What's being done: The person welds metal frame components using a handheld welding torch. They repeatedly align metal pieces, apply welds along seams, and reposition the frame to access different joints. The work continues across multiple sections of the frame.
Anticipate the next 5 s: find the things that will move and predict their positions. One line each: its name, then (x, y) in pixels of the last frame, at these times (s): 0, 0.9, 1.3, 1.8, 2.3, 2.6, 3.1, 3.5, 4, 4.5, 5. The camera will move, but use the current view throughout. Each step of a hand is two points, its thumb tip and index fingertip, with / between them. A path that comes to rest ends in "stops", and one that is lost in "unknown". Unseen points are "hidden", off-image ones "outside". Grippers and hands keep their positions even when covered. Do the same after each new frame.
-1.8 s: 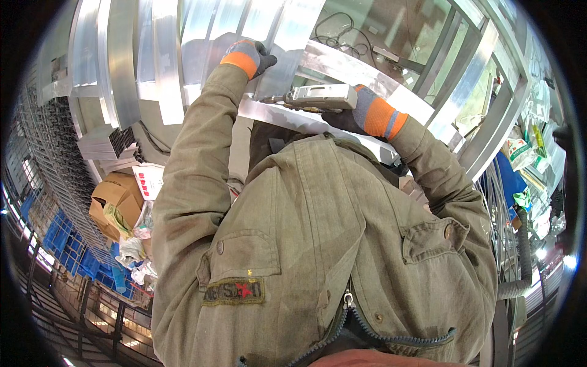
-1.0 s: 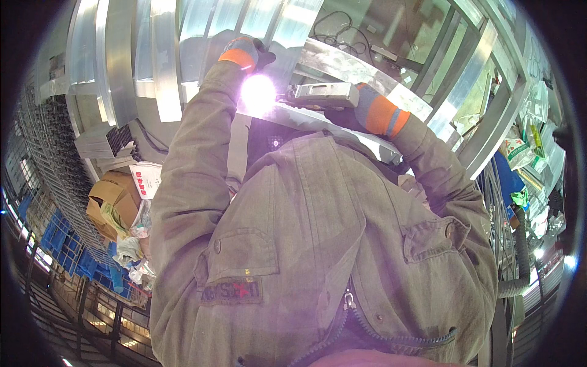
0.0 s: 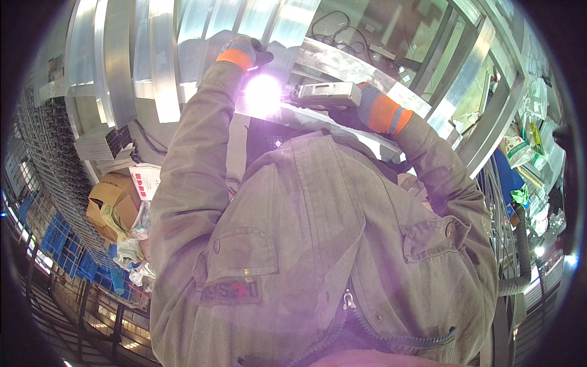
handheld welding torch: (326, 94) (330, 95) (332, 96) (333, 97) (353, 96) (392, 110) (411, 167) (400, 176) (402, 168) (403, 161) (404, 162)
aluminium slat: (163, 55) (163, 55) (163, 55) (163, 55) (163, 55) (163, 55) outside outside (350, 3) (364, 2) outside
left hand: (268, 57)/(260, 55) (269, 57)/(258, 53) (266, 57)/(258, 50) (269, 56)/(258, 51) (269, 56)/(256, 54) (266, 53)/(254, 51) (178, 63)/(146, 66) (180, 53)/(156, 53) (280, 43)/(275, 38) (298, 38)/(291, 33) (301, 36)/(294, 32)
right hand: (352, 106)/(349, 99) (349, 109)/(347, 103) (349, 111)/(351, 102) (350, 113)/(353, 103) (358, 118)/(356, 100) (384, 137)/(383, 124) (398, 174)/(411, 162) (385, 185)/(397, 175) (391, 177)/(400, 166) (393, 172)/(402, 162) (394, 172)/(404, 161)

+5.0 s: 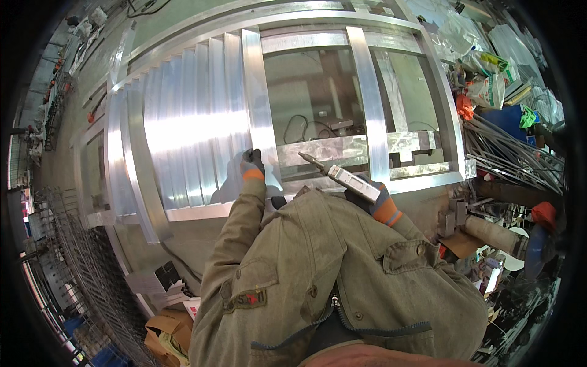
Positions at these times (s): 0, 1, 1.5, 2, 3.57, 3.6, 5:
handheld welding torch: (350, 182) (429, 139) (380, 137) (300, 159) (295, 178) (294, 177) (301, 173)
aluminium slat: (258, 106) (260, 137) (260, 140) stops
left hand: (257, 149)/(254, 149) (262, 154)/(254, 158) stops
right hand: (349, 194)/(350, 181) (425, 160)/(420, 149) (389, 154)/(382, 148) (312, 170)/(304, 164) (309, 184)/(309, 179) (309, 184)/(309, 180) (315, 183)/(316, 178)

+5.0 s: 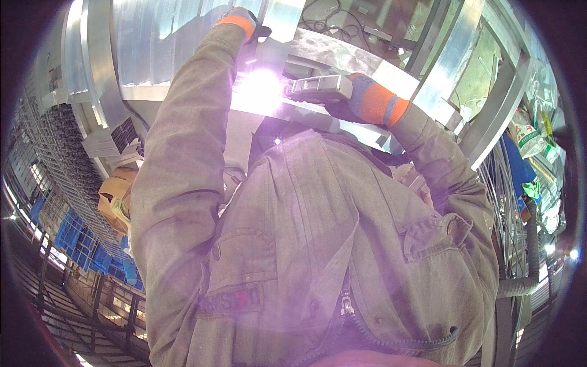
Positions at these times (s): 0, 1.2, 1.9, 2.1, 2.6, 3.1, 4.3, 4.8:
handheld welding torch: (318, 88) (329, 93) (451, 220) (447, 199) (463, 136) (466, 141) stops
aluminium slat: (280, 26) (278, 29) outside outside stops
aluminium slat: (452, 55) (452, 55) (452, 55) (452, 55) (465, 101) (529, 149) (505, 117) (506, 126)
bunch of aluminium slats: (99, 60) (99, 60) (99, 60) (99, 60) (99, 60) (99, 60) (99, 60) (75, 62)
left hand: (270, 30)/(252, 32) (265, 32)/(248, 30) (301, 38)/(287, 30) (353, 95)/(347, 87) (391, 118)/(388, 104) (447, 157)/(449, 141) (199, 80)/(185, 83) (105, 121)/(121, 117)
right hand: (331, 109)/(334, 100) (341, 113)/(340, 102) (433, 202)/(442, 196) (432, 184)/(434, 181) (450, 131)/(446, 129) (440, 174)/(469, 172) (472, 157)/(478, 160) (460, 180)/(463, 183)

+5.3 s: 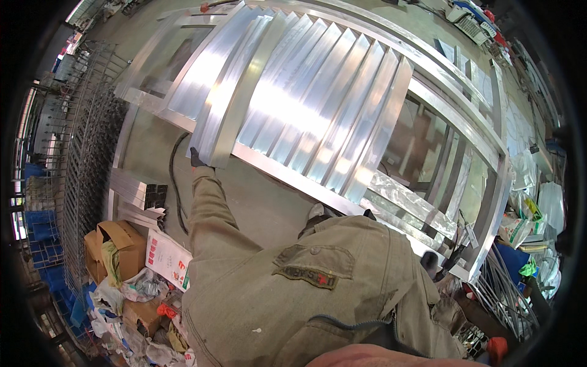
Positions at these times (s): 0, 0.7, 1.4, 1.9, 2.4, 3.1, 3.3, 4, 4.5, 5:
bunch of aluminium slats: (234, 90) (267, 95) (277, 88) (330, 110) (351, 127) stops
aluminium slat: hidden hidden (292, 86) (345, 114) (398, 129) (395, 141) (394, 138) (389, 149) (380, 170) (377, 172)
left hand: (190, 147)/(197, 147) (245, 155)/(245, 154) (284, 163)/(280, 153) (314, 186)/(308, 174) (361, 199)/(352, 178) (363, 200)/(358, 194) (362, 199)/(354, 190) (368, 187)/(358, 179) stops
right hand: (425, 253)/(426, 252) (326, 175)/(332, 161) (289, 160)/(293, 169) (330, 190)/(336, 183) (371, 184)/(366, 175) (382, 183)/(377, 176) (381, 182)/(377, 174) (377, 180)/(373, 175) (381, 183)/(377, 178) (379, 184)/(375, 180)

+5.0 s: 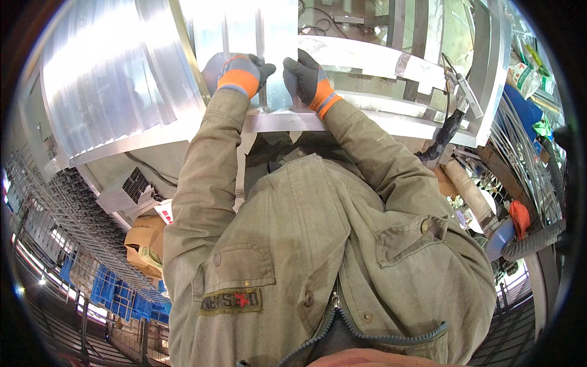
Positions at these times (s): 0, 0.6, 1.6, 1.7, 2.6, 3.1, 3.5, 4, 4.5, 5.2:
handheld welding torch: (468, 95) (468, 98) (473, 97) (481, 110) (327, 79) (316, 81) (316, 82) (315, 81) (317, 81) (321, 80)
aluminium slat: (280, 44) (282, 42) (281, 40) (281, 39) (275, 58) (277, 56) stops
left hand: (272, 69)/(260, 69) (271, 68)/(255, 68) (260, 64)/(245, 67) (261, 64)/(248, 67) (265, 65)/(248, 64) (267, 69)/(251, 70) stops
right hand: (287, 61)/(283, 55) (457, 120)/(453, 113) (467, 112)/(465, 105) (473, 123)/(470, 115) (349, 92)/(349, 83) (338, 95)/(337, 86) (339, 97)/(341, 85) (341, 91)/(343, 84) (341, 95)/(346, 84) (345, 94)/(348, 80)

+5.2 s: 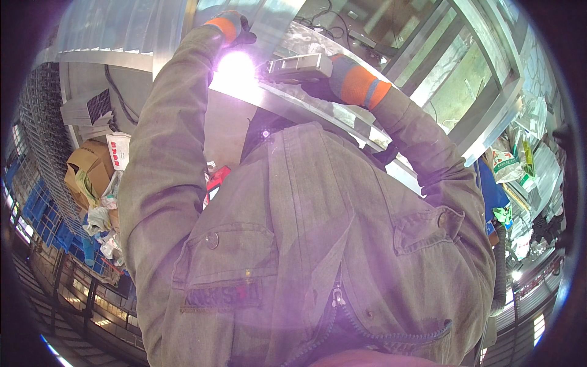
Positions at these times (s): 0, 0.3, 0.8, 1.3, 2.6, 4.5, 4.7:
handheld welding torch: (297, 69) (299, 69) (303, 69) (307, 71) (364, 110) (376, 122) (393, 125)
aluminium slat: (266, 28) (267, 28) (269, 27) (269, 27) outside stops
aluminium slat: hidden hidden hidden hidden outside outside (311, 20)
left hand: (253, 38)/(241, 34) (251, 38)/(240, 34) (251, 38)/(240, 33) (252, 38)/(240, 34) (168, 43)/(155, 36) (279, 42)/(272, 36) (287, 44)/(277, 39)
right hand: (308, 87)/(320, 77) (311, 88)/(321, 79) (319, 86)/(327, 78) (330, 84)/(331, 78) (357, 130)/(360, 109) (372, 136)/(376, 123) (382, 140)/(388, 125)

